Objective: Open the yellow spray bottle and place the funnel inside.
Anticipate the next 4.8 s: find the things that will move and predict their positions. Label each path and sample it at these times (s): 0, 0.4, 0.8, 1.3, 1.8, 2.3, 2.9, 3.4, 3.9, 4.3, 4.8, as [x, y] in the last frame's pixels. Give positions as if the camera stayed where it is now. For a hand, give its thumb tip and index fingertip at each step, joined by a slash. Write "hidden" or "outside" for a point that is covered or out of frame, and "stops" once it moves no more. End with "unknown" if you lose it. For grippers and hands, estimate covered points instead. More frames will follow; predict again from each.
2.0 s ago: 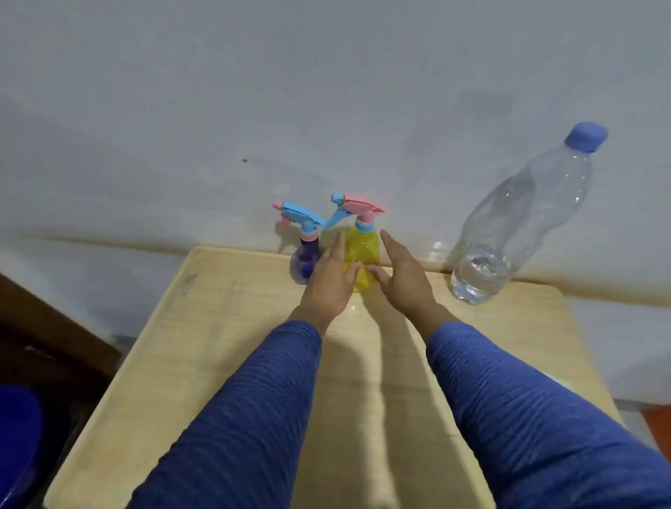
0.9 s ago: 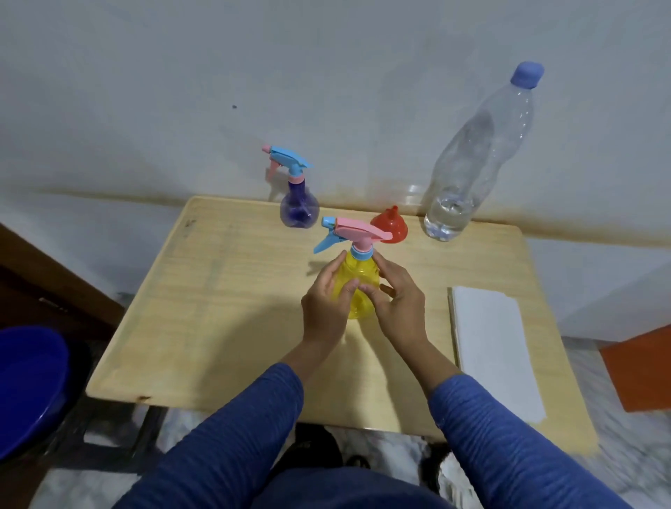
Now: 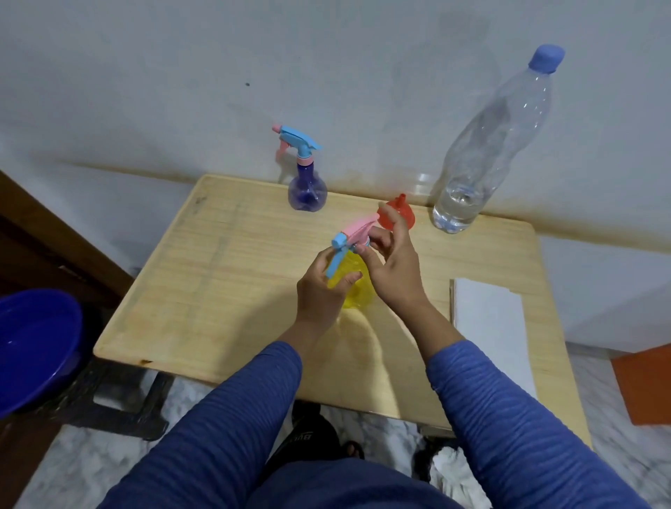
pink and blue spray head with tube: [355, 232] [362, 233] [362, 231] [361, 229] [363, 190] [299, 64] [365, 233] [365, 240] stops
red funnel: [399, 213] [399, 213] [399, 213] [399, 213] [399, 213] [399, 213] [399, 213] [396, 209] [396, 210] [403, 200] [366, 212]
right hand: [356, 247]/[377, 206] [352, 253]/[375, 196] [354, 252]/[358, 191] [357, 253]/[347, 198] [360, 220]/[353, 166] [325, 107]/[316, 45] [373, 250]/[373, 223] [383, 219]/[414, 203] [381, 223]/[401, 199] [407, 208]/[415, 182] [381, 224]/[372, 195]

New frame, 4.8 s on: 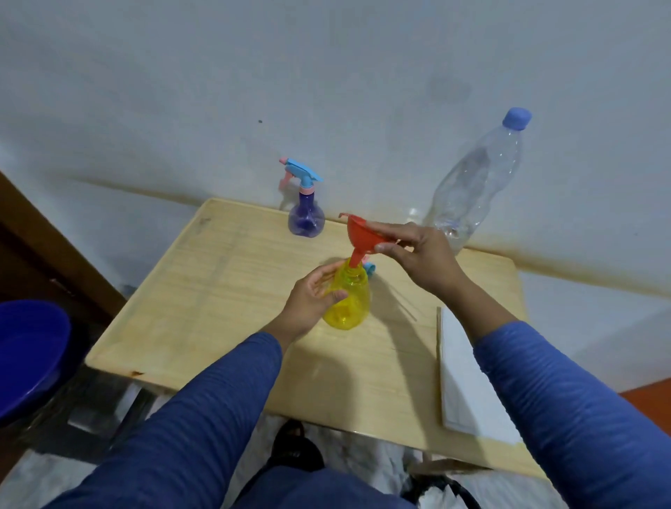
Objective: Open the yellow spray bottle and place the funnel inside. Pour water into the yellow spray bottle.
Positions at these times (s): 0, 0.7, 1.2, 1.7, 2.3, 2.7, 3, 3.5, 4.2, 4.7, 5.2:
red funnel: [363, 236] [352, 246] [356, 250] stops
large clear plastic water bottle: [475, 184] [475, 184] [475, 184] [475, 184] [475, 184] [475, 184] [489, 176] [499, 183] [470, 275] [452, 307] [453, 305]
blue bottle cap: [517, 119] [517, 119] [517, 119] [517, 119] [517, 119] [517, 119] [521, 114] [536, 118] [548, 166] [514, 216] [511, 218]
left hand: [348, 295]/[345, 265] [349, 294]/[341, 265] [350, 292]/[339, 265] [328, 289]/[321, 261] [372, 177]/[356, 156] [488, 144]/[473, 124] [514, 147]/[495, 121] [517, 167]/[502, 128] [517, 226]/[497, 171] [490, 269]/[475, 213] [480, 271]/[472, 217]
right hand: [375, 248]/[368, 222] [371, 267]/[362, 250] [370, 268]/[368, 237] [402, 241]/[404, 229] [462, 204]/[487, 207] [527, 132]/[541, 115] [511, 128]/[520, 107] [522, 134]/[533, 108] [528, 187]/[548, 154] [498, 234]/[516, 205] [491, 220]/[494, 203]

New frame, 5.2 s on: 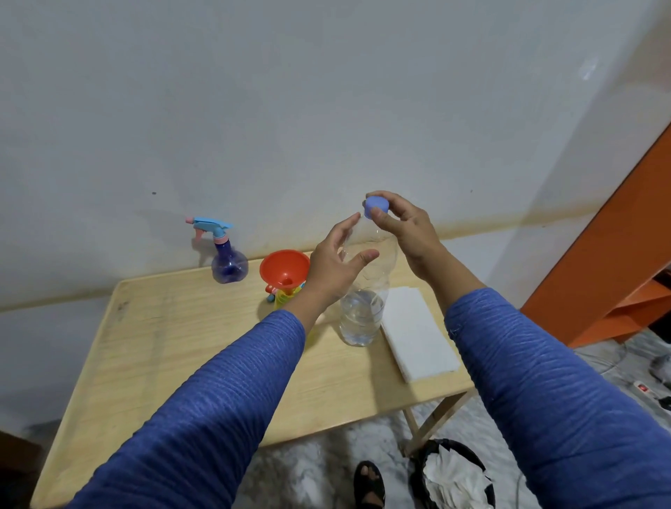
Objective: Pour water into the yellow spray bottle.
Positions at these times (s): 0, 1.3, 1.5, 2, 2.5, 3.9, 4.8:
yellow spray bottle: [286, 299] [286, 299] [286, 299] [286, 299] [286, 299] [296, 317] [297, 313]
large clear plastic water bottle: [367, 278] [365, 278] [365, 277] [368, 277] [378, 274] [376, 272] [390, 258]
blue bottle cap: [376, 206] [378, 204] [388, 191] [422, 277] [412, 338] stops
left hand: [376, 249]/[357, 214] [376, 251]/[359, 213] [377, 251]/[360, 214] [372, 255]/[352, 226] [374, 254]/[356, 227] [305, 314]/[265, 308] [300, 306]/[276, 299]
right hand: [367, 211]/[365, 200] [372, 213]/[371, 190] [382, 202]/[382, 181] [414, 287]/[419, 270] [404, 347]/[407, 331] [356, 270]/[361, 197] [376, 277]/[328, 233]

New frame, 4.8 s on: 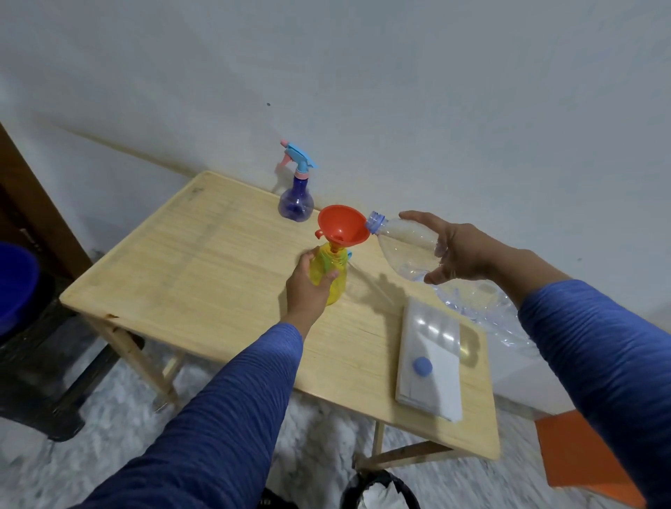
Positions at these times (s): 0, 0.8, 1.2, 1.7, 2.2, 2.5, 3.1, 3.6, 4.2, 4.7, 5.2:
large clear plastic water bottle: [451, 268] [444, 252] [442, 253] [444, 251] [444, 250] [445, 253] [441, 236] [444, 213] [441, 220] [446, 214] [446, 214]
right hand: [425, 280]/[401, 212] [433, 266]/[398, 204] [436, 267]/[397, 207] [439, 265]/[398, 206] [441, 264]/[399, 204] [437, 268]/[401, 207] [423, 234]/[460, 166] [427, 209]/[490, 173] [426, 217]/[490, 187] [392, 242]/[407, 227] [356, 244]/[356, 230]

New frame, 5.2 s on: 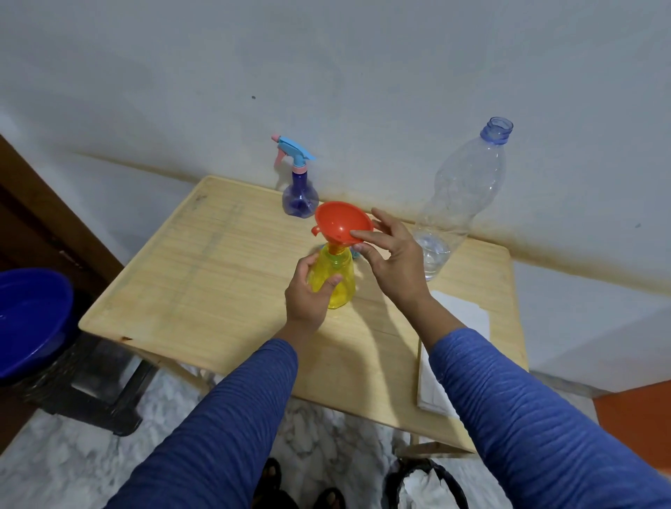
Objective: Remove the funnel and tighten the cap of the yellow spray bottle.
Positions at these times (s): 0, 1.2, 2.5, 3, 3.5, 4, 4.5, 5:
pink and blue spray head with tube: [354, 252] [354, 252] [354, 252] [341, 241] [375, 145] [377, 94] [333, 222] [334, 230]
red funnel: [342, 224] [338, 219] [365, 188] [338, 248] stops
right hand: [355, 245]/[354, 230] [363, 223]/[361, 212] [366, 220]/[378, 204] [344, 247]/[346, 230] [366, 170]/[386, 132] [360, 131]/[387, 84] [336, 239]/[340, 208] [340, 247]/[335, 207]

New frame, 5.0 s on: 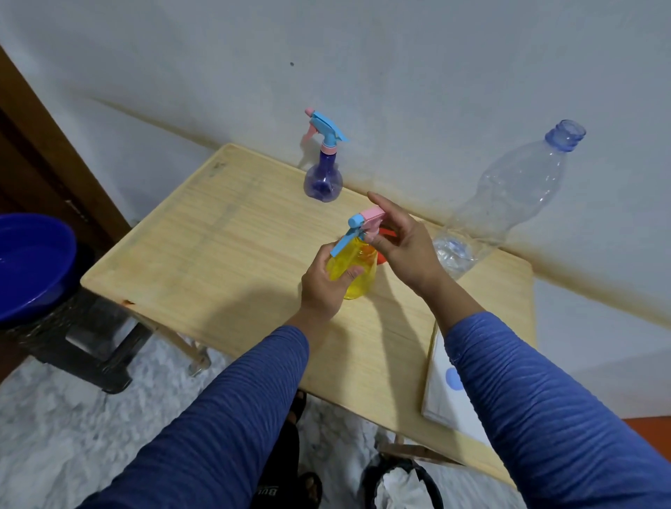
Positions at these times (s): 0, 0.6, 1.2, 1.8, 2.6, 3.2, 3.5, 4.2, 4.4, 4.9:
pink and blue spray head with tube: [367, 220] [367, 217] [366, 207] [365, 201] [367, 200] [374, 206] [376, 209] stops

